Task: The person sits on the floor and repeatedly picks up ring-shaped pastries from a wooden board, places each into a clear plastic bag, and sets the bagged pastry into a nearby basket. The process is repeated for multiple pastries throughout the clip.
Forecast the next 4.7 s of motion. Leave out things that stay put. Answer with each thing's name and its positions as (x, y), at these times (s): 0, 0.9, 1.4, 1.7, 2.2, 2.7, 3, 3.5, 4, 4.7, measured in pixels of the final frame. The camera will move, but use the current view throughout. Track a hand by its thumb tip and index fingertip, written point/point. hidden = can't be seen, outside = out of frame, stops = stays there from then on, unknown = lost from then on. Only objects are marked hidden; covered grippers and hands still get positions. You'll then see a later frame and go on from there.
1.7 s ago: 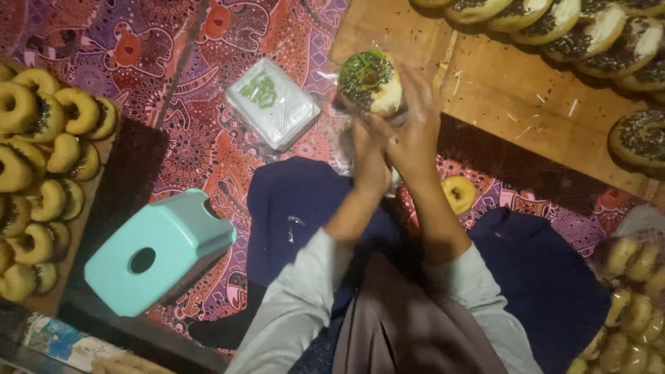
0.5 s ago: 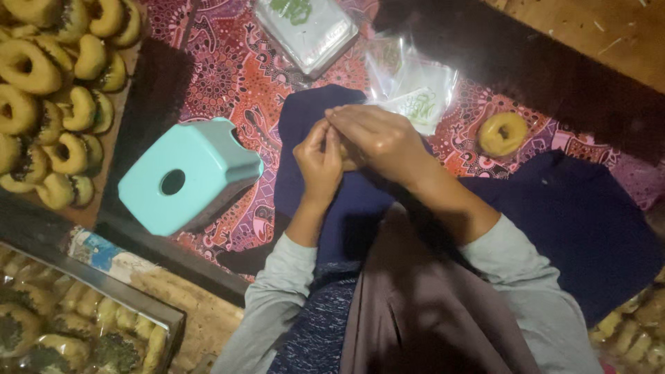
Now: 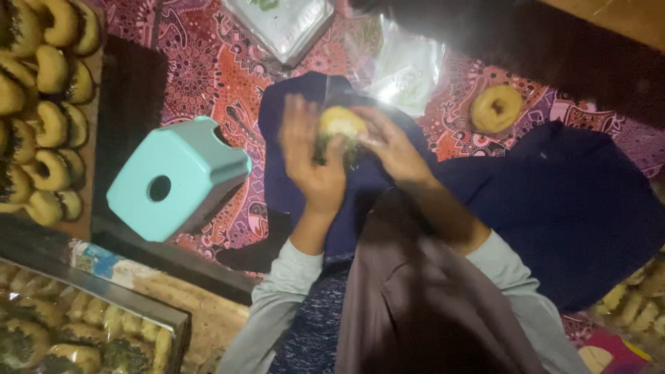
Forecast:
bagged sprinkle donut: (341, 131) (489, 103) (506, 121) stops
clear plastic bag with green logo: (403, 71) (421, 68) (415, 76) (425, 72) (438, 63) (427, 76) (415, 68) outside outside outside
left hand: (317, 131)/(309, 112) (419, 98)/(406, 78) (397, 83)/(393, 76) (404, 70)/(405, 68) (452, 59)/(434, 14) (410, 61)/(415, 51) (370, 28)/(371, 21) outside outside (392, 30)/(354, 3)
right hand: (362, 141)/(354, 113) (500, 94)/(500, 87) (416, 79)/(414, 79) (436, 64)/(436, 50) (471, 40)/(467, 35) (449, 52)/(449, 37) (413, 39)/(411, 19) (367, 31)/(360, 2) outside (372, 17)/outside

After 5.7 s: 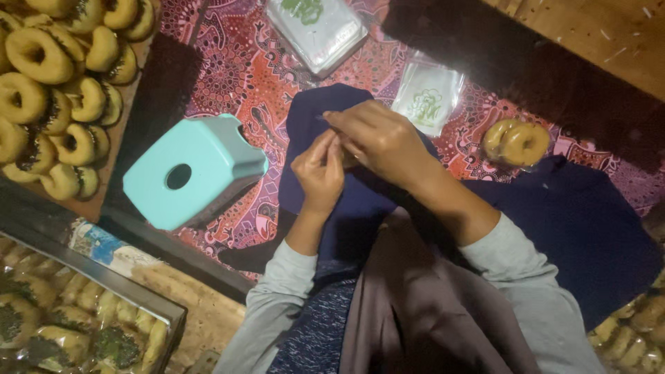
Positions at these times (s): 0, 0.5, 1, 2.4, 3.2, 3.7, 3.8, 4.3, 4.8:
bagged ring donut: (497, 140) (497, 140) (497, 140) (553, 148) hidden hidden hidden hidden hidden
bagged sprinkle donut: (525, 143) (525, 143) (525, 143) (598, 157) hidden hidden hidden hidden hidden
chocolate sprinkle donut: (349, 155) (362, 141) (349, 119) (602, 174) hidden hidden hidden hidden hidden
clear plastic bag with green logo: (347, 151) (362, 141) (349, 119) (602, 174) hidden hidden hidden hidden hidden
clear plastic bag with green logo: (427, 97) (427, 97) (427, 97) (427, 97) (427, 74) (430, 69) (419, 73) (414, 77) (536, 54)
left hand: (336, 137)/(336, 127) (357, 133)/(345, 112) (321, 135)/(323, 145) (566, 166)/(564, 127) (410, 56)/(409, 52) (410, 57)/(413, 52) (402, 55)/(405, 55) (393, 67)/(395, 64) (496, 73)/(506, 45)
right hand: (349, 134)/(339, 111) (384, 155)/(377, 134) (387, 120)/(386, 126) (584, 176)/(571, 164) (656, 207)/outside outside outside outside (503, 65)/(511, 50)

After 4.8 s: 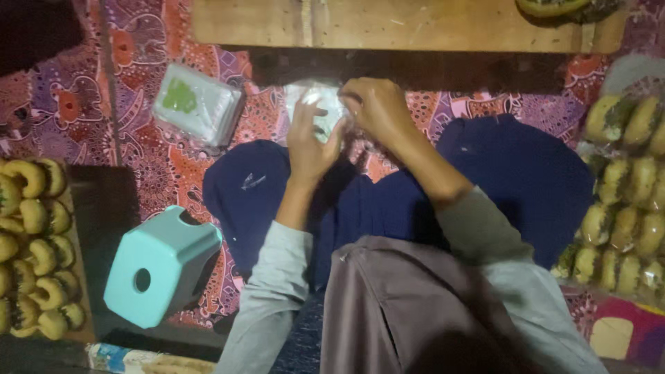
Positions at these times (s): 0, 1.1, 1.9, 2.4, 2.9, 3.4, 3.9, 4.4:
chocolate sprinkle donut: hidden outside (267, 52) (237, 191) (247, 225) (249, 205) (247, 193) (260, 184)
clear plastic bag with green logo: (320, 110) (207, 46) (237, 57) (220, 200) (233, 232) (238, 207) (237, 195) (255, 190)
left hand: (328, 115)/(316, 95) (193, 50)/(210, 29) (312, 101)/(279, 86) (233, 192)/(234, 182) (239, 200)/(238, 191) (231, 200)/(229, 189) (239, 197)/(236, 187) (243, 208)/(234, 196)
right hand: (339, 98)/(340, 82) outside (286, 84)/(289, 21) (257, 182)/(254, 164) (237, 213)/(209, 203) (275, 194)/(262, 175) (272, 186)/(262, 173) (293, 192)/(285, 164)

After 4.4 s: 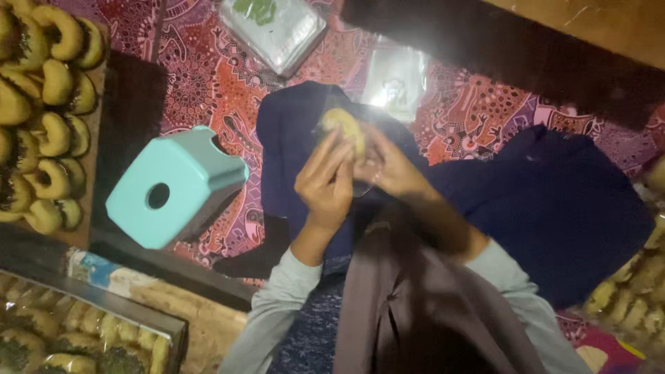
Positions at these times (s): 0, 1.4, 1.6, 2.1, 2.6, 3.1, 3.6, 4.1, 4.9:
chocolate sprinkle donut: (342, 135) (493, 115) (470, 123) stops
chocolate sprinkle donut: hidden hidden hidden hidden outside (400, 42) (365, 63) (297, 179) (329, 155)
clear plastic bag with green logo: (342, 138) (493, 115) (470, 123) stops
clear plastic bag with green logo: (395, 81) (411, 87) (414, 71) (428, 57) (371, 3) (393, 36) (368, 60) (300, 166) (327, 149)
left hand: (323, 152)/(316, 137) (401, 83)/(405, 70) (409, 64)/(393, 33) (415, 64)/(395, 21) outside (353, 23)/outside (391, 121)/(386, 99) (282, 150)/(282, 139) (275, 140)/(286, 122)
right hand: (356, 156)/(354, 127) (464, 79)/(475, 72) (427, 63)/(425, 55) (406, 104)/(406, 82) outside (390, 70)/outside (371, 92)/(392, 36) (304, 169)/(304, 162) (341, 156)/(337, 133)

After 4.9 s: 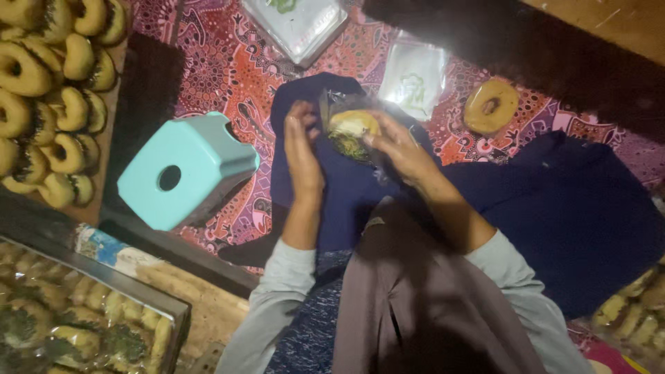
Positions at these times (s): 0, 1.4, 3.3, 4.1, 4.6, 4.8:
chocolate sprinkle donut: (353, 134) (497, 110) hidden hidden hidden hidden
clear plastic bag with green logo: (350, 129) (495, 112) hidden hidden hidden hidden
clear plastic bag with green logo: (412, 79) (412, 79) (412, 79) (412, 79) (447, 69) (426, 85)
left hand: (299, 117)/(309, 100) (459, 113)/(464, 112) (456, 99)/(453, 93) (438, 107)/(436, 102) (451, 99)/(444, 89) (432, 76)/(421, 70)
right hand: (365, 137)/(360, 114) (516, 105)/(520, 93) outside outside outside outside

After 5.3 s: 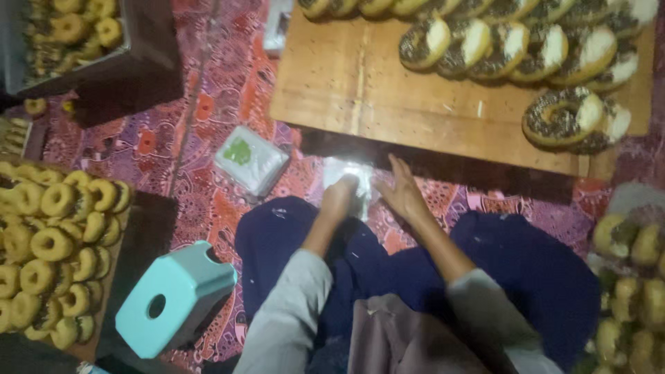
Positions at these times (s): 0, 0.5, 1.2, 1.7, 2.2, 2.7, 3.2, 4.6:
chocolate sprinkle donut: (424, 44) (424, 44) (417, 28) (339, 124) (322, 140) (280, 181) (268, 212) (285, 225)
clear plastic bag with green logo: (348, 185) (348, 175) (332, 115) (329, 114) (326, 134) (296, 176) (286, 205) (296, 224)
left hand: (354, 187)/(352, 184) (358, 170)/(357, 157) (301, 108)/(316, 98) (294, 121)/(313, 96) (345, 167)/(331, 162) (318, 197)/(315, 191) (276, 220)/(276, 212) (274, 231)/(278, 234)
right hand: (378, 186)/(383, 169) (375, 177)/(369, 162) (419, 60)/(444, 1) (347, 156)/(361, 108) (345, 157)/(346, 124) (313, 192)/(306, 165) (299, 209)/(293, 193) (311, 209)/(310, 212)

